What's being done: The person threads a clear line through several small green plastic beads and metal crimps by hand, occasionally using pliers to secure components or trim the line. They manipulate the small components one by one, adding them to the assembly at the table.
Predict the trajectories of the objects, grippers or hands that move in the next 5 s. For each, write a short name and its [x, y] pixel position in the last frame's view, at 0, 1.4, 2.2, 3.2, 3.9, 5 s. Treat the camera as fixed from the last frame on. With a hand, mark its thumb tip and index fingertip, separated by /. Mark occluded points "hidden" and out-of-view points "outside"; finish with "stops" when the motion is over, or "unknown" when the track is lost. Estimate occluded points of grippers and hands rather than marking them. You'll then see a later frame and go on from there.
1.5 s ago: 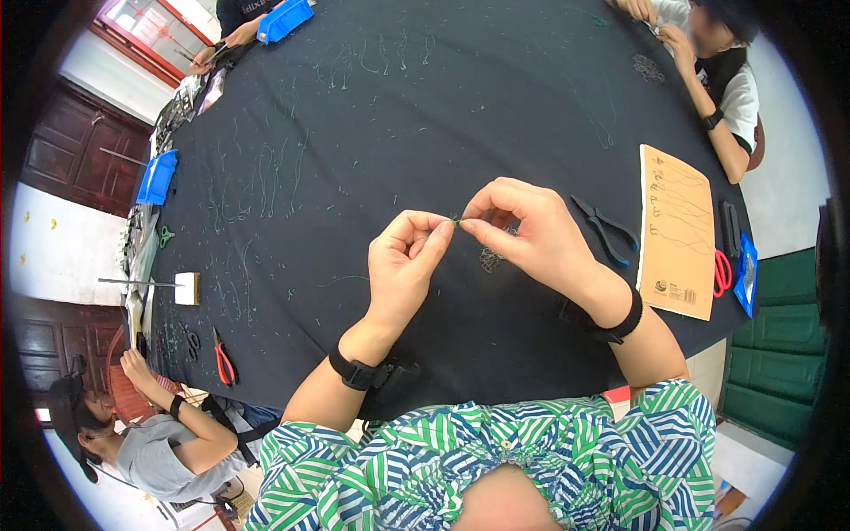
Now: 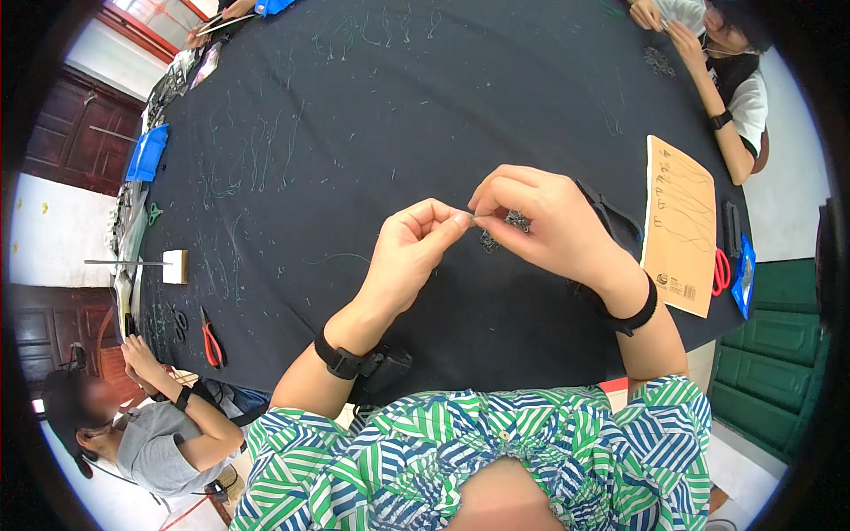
thin green line with small metal hook: [471, 218] [470, 216] [463, 227] [472, 227] [467, 217] [436, 196]
left hand: [462, 217]/[468, 222] [461, 214]/[464, 223] [449, 223]/[449, 228] [463, 228]/[461, 234] [454, 218]/[454, 224] [427, 200]/[426, 206]
right hand: [488, 220]/[496, 214] [487, 219]/[493, 212] [492, 457]/[499, 444] [488, 236]/[487, 211] [488, 222]/[477, 188] [588, 116]/[570, 127]

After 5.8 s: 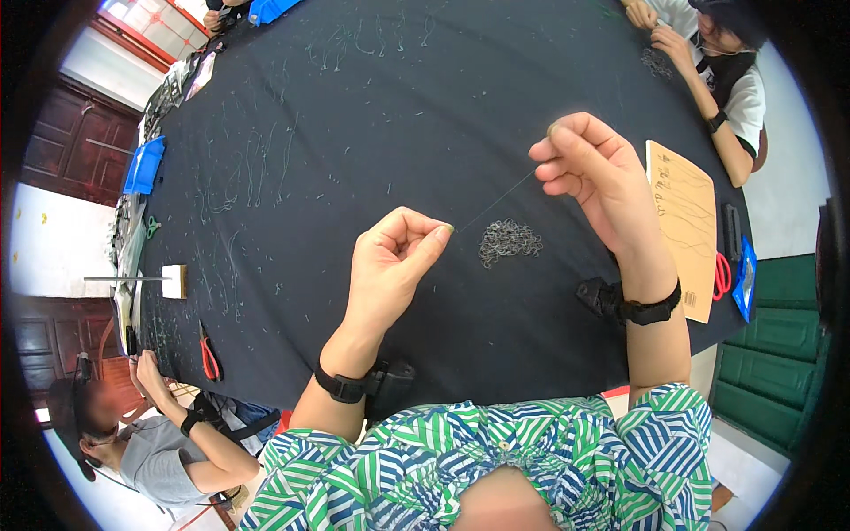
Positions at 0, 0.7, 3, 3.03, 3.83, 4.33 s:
left hand: [443, 229]/[442, 232] [456, 250]/[453, 253] [442, 231]/[441, 231] [443, 231]/[442, 231] [462, 238]/[462, 237] [462, 238]/[462, 238]
right hand: [563, 133]/[543, 132] [578, 120]/[564, 120] [524, 190]/[508, 171] [521, 193]/[505, 172] [495, 224]/[477, 187] [490, 224]/[475, 187]

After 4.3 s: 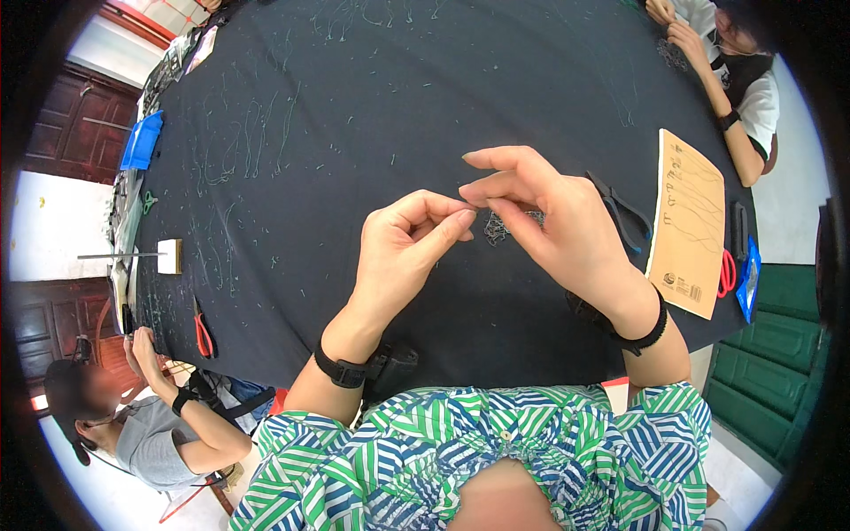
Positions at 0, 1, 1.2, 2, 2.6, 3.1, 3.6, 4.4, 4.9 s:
thin green line with small metal hook: [478, 208] [474, 208] [473, 200] [475, 206] [470, 205] [469, 211] [472, 213] [461, 210] [446, 204]
left hand: [466, 214]/[466, 213] [458, 214]/[458, 216] [454, 211]/[454, 209] [460, 216]/[464, 208] [454, 209]/[456, 210] [455, 213]/[457, 213] [462, 215]/[457, 218] [453, 216]/[451, 219] [438, 203]/[433, 205]
right hand: [496, 199]/[482, 160] [495, 211]/[500, 207] [499, 200]/[503, 197] [494, 209]/[497, 206] [495, 216]/[494, 204] [487, 222]/[491, 222] [489, 220]/[497, 218] [468, 207]/[471, 214] [465, 228]/[473, 228]

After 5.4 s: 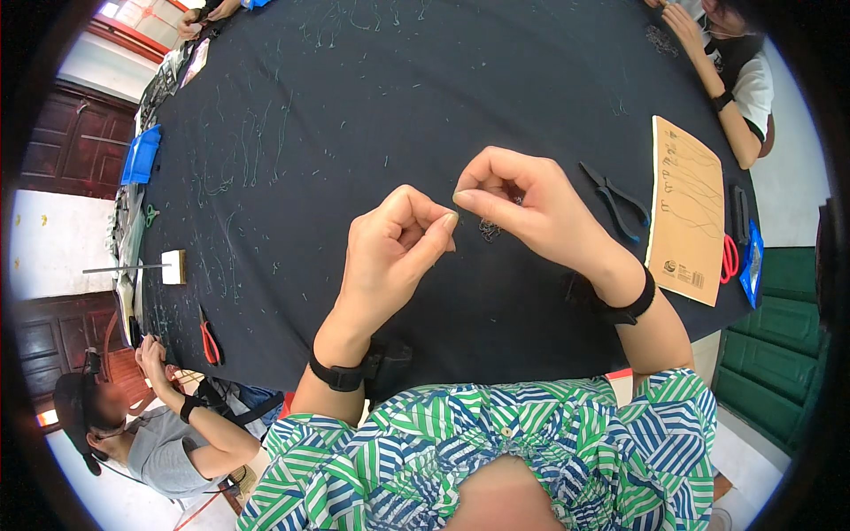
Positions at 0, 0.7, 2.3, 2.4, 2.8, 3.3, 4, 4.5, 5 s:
thin green line with small metal hook: [457, 211] [439, 200] [451, 207] [450, 205] [445, 203] [454, 207] [459, 212] [439, 198] [460, 210]
left hand: [451, 218]/[441, 225] [432, 199]/[426, 208] [439, 214]/[435, 217] [438, 213]/[435, 215] [428, 207]/[428, 209] [440, 216]/[439, 214] [447, 220]/[441, 222] [429, 207]/[425, 206] [447, 216]/[441, 220]
right hand: [469, 201]/[474, 202] [458, 227]/[469, 223] [456, 202]/[463, 208] [454, 205]/[462, 211] [455, 229]/[464, 222] [459, 200]/[465, 206] [470, 195]/[470, 190] [457, 233]/[469, 228] [469, 195]/[470, 188]

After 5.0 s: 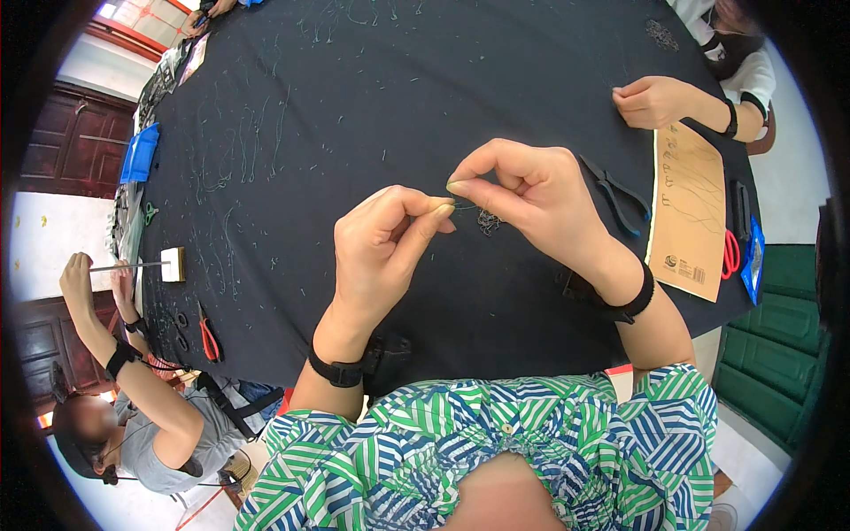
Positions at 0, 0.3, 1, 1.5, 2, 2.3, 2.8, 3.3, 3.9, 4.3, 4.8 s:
black pliers with blue-tipped handles: [612, 190] [612, 190] [612, 190] [612, 190] [612, 190] [612, 190] [612, 190] [610, 190] [516, 213] [504, 215] [509, 204]
thin green line with small metal hook: [457, 204] [447, 198] [457, 204] [442, 198] [385, 164] [387, 166] [407, 178] [402, 184] [430, 189] [437, 191] [437, 182]
left hand: [444, 210]/[438, 214] [435, 205]/[432, 210] [446, 213]/[438, 218] [426, 204]/[425, 201] [370, 170]/[379, 171] [373, 173]/[381, 174] [390, 177]/[404, 182] [389, 181]/[398, 187] [418, 191]/[418, 191] [426, 194]/[424, 195] [422, 191]/[416, 195]
right hand: [466, 189]/[467, 181] [459, 196]/[463, 200] [464, 192]/[464, 183] [451, 216]/[458, 222] [446, 281]/[457, 278] [447, 305]/[442, 296] [453, 314]/[439, 296] [616, 209]/[632, 198] [541, 255]/[565, 234] [523, 252]/[546, 234] [528, 240]/[552, 226]

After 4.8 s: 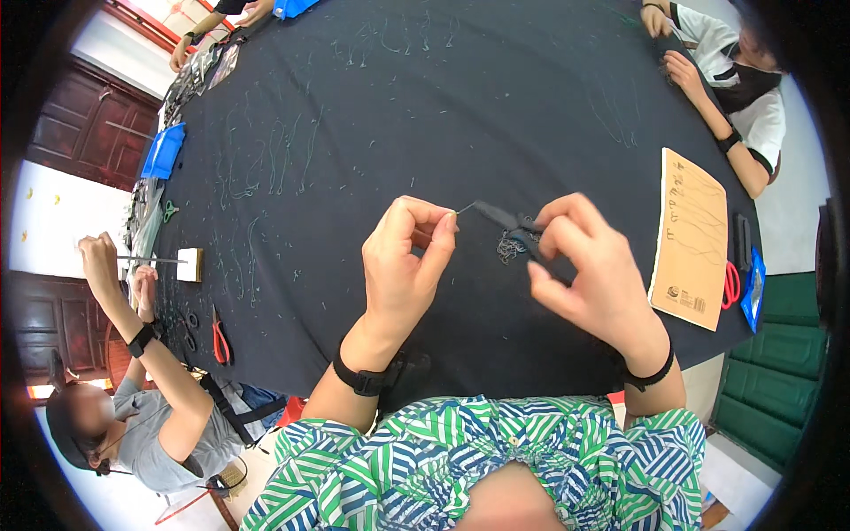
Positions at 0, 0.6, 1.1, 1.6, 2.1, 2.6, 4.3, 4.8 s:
black pliers with blue-tipped handles: [526, 234] [654, 175] [619, 209] [606, 217] stops
thin green line with small metal hook: [462, 210] [460, 190] [395, 194] [466, 208] [472, 232] [475, 233] [542, 228] [560, 231]
left hand: [448, 217]/[442, 220] [420, 204]/[419, 208] [380, 196]/[384, 200] [448, 218]/[449, 213] [460, 237]/[460, 224] [460, 239]/[463, 228] [508, 223]/[513, 225] [526, 218]/[528, 225]
right hand: [541, 267]/[563, 255] [650, 190]/[664, 196] [617, 230]/[637, 226] [608, 232]/[622, 219] [487, 252]/[489, 238] [494, 240]/[496, 237] [589, 198]/[609, 199] [610, 167]/[604, 166]

